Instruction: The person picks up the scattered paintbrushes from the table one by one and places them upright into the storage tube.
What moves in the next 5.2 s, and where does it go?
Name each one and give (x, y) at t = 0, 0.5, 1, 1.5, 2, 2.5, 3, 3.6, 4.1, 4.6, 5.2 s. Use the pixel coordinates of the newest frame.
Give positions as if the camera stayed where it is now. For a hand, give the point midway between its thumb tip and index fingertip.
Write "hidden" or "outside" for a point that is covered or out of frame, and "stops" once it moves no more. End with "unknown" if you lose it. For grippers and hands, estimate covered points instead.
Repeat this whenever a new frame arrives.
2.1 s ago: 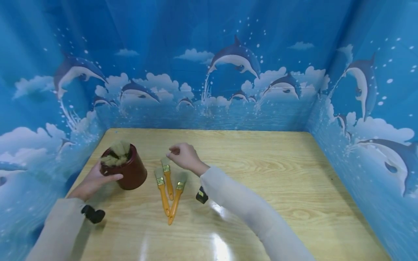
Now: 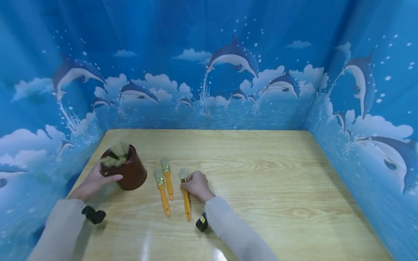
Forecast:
orange-handled paintbrush: (186, 195) (186, 188) (172, 166) (147, 140) (130, 140) hidden hidden hidden hidden hidden hidden
right hand: (185, 186) (183, 176) (171, 155) (147, 138) (130, 136) (132, 142) (162, 156) (166, 169) (165, 172) (169, 177) (171, 175)

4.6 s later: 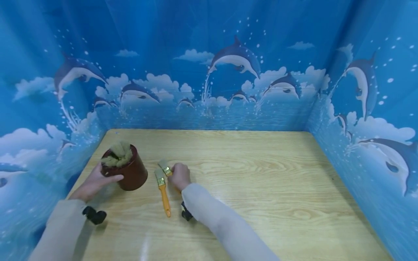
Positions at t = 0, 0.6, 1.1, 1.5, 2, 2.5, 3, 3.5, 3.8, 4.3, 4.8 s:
orange-handled paintbrush: (171, 177) (176, 180) (178, 169) (169, 152) (157, 134) (144, 134) (133, 143) hidden hidden hidden hidden
right hand: (170, 177) (173, 176) (176, 163) (168, 146) (155, 132) (144, 130) (133, 131) (134, 143) (144, 152) (155, 169) (159, 181)

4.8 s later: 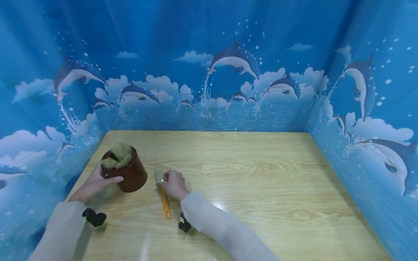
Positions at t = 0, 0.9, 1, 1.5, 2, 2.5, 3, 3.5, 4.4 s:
orange-handled paintbrush: (163, 195) (170, 187) (170, 185) (163, 156) (153, 139) (133, 133) (124, 144) (121, 152) (115, 154)
right hand: (159, 182) (166, 181) (166, 175) (161, 148) (153, 132) (136, 129) (125, 138) (122, 139) (109, 142)

